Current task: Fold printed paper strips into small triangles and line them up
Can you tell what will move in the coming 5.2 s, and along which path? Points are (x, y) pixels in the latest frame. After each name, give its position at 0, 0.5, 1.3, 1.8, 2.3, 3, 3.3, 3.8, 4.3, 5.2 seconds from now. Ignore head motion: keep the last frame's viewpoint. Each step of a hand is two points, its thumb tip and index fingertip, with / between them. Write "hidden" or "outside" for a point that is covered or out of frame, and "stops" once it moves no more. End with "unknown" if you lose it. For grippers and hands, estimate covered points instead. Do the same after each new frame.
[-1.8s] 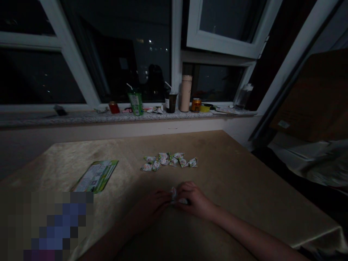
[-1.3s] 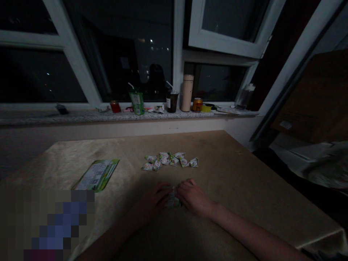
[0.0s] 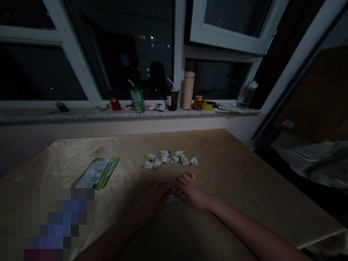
white and green printed paper strip: (173, 197) (178, 198) (175, 193) (175, 193) (176, 192) (177, 190) (176, 190) (177, 189) (177, 191) (181, 191)
left hand: (168, 194)/(173, 190) (172, 202)/(177, 198) (175, 244)/(182, 207) (174, 245)/(182, 206) (174, 247)/(183, 206) (174, 247)/(182, 204) (172, 239)/(180, 201) (174, 236)/(180, 199) (178, 229)/(180, 197) (179, 232)/(182, 196)
right hand: (174, 194)/(177, 192) (174, 192)/(177, 193) (173, 192)/(176, 191) (175, 191)/(176, 190) (177, 187)/(179, 188) (185, 221)/(178, 199) (184, 221)/(178, 199) (185, 217)/(177, 197) (183, 215)/(180, 193) (189, 206)/(185, 195)

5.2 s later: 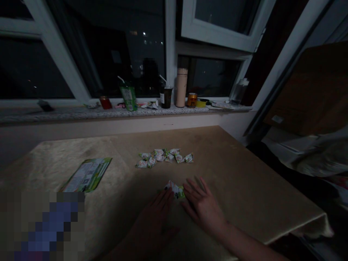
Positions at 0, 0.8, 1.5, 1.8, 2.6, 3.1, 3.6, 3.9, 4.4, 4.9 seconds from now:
white and green printed paper strip: (175, 189) (173, 188) (172, 189) (172, 189) (171, 190) (169, 191) stops
left hand: (174, 229)/(177, 194) (173, 227)/(176, 195) (169, 228)/(172, 194) (168, 226)/(171, 195) (165, 225)/(170, 196) (158, 224)/(162, 197) (160, 229)/(163, 199) (160, 231)/(163, 199) (163, 193)/(168, 182) (162, 196)/(169, 185)
right hand: (183, 203)/(180, 192) (179, 209)/(175, 191) (178, 213)/(172, 193) (178, 212)/(172, 195) stops

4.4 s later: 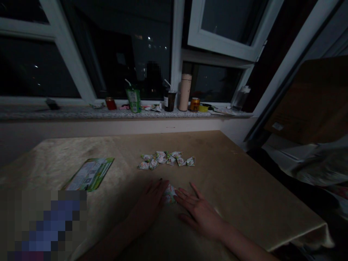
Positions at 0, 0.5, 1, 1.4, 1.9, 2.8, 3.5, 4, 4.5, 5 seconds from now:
left hand: (164, 196)/(170, 184) (163, 198)/(170, 187) (166, 200)/(168, 185) (164, 200)/(168, 185) (163, 202)/(167, 184) (161, 201)/(171, 198) (162, 209)/(172, 200) (171, 247)/(178, 204) (174, 241)/(178, 205) (176, 249)/(177, 206)
right hand: (180, 219)/(173, 198) (181, 216)/(172, 199) (182, 218)/(172, 201) (182, 216)/(173, 204) (179, 204)/(179, 198) (178, 198)/(180, 197) (180, 201)/(178, 197) (180, 202)/(179, 196) (182, 203)/(182, 193) (178, 196)/(182, 190)

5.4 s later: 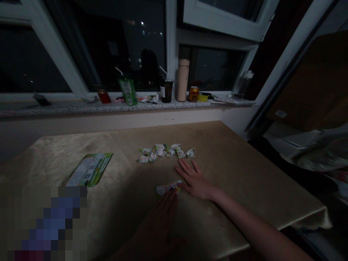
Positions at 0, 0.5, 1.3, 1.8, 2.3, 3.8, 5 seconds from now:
left hand: (179, 240)/(179, 197) (180, 229)/(180, 195) (179, 230)/(181, 192) (180, 232)/(181, 193) (179, 231)/(182, 194) (161, 197)/(169, 193) (156, 196)/(162, 192)
right hand: (178, 185)/(175, 167) (178, 186)/(174, 170) (179, 189)/(174, 170) (180, 186)/(174, 170) (180, 189)/(173, 170) (169, 201)/(173, 198) (167, 202)/(168, 198)

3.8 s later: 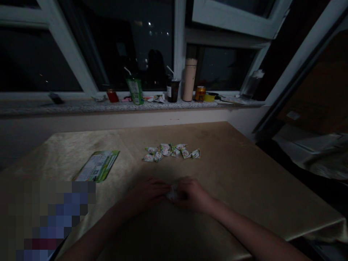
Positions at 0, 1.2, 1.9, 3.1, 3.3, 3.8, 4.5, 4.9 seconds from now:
left hand: (165, 196)/(173, 192) (160, 194)/(167, 192) (163, 192)/(164, 191) (166, 207)/(172, 201) (171, 218)/(171, 198) (167, 223)/(173, 190) (164, 228)/(166, 195) (165, 228)/(166, 194)
right hand: (173, 201)/(177, 198) (171, 201)/(173, 197) (170, 203)/(172, 199) (171, 202)/(169, 202) (172, 202)/(168, 201) (170, 202)/(165, 200) (171, 203)/(167, 201) (172, 204)/(168, 202)

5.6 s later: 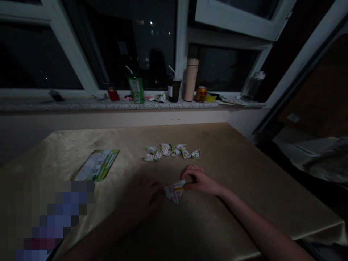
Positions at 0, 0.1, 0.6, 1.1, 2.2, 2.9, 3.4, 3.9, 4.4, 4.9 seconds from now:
white and green printed paper strip: (175, 191) (175, 191) (175, 191) (177, 190) (176, 192) (176, 193) (173, 192) (171, 192) (165, 190) (166, 191)
left hand: (161, 198)/(166, 193) (163, 193)/(166, 191) (167, 194)/(170, 183) (175, 195)/(173, 184) (175, 187)/(176, 188) (171, 188)/(174, 188) (170, 197)/(176, 189) (177, 222)/(180, 196) (176, 220)/(177, 197) (175, 221)/(174, 198)
right hand: (185, 188)/(183, 182) (184, 187)/(182, 182) (185, 191)/(181, 182) (183, 191)/(179, 179) (181, 189)/(178, 185) (182, 188)/(182, 190) (181, 190)/(179, 189) (181, 192)/(178, 191) (178, 195)/(168, 190) (177, 198)/(168, 195)

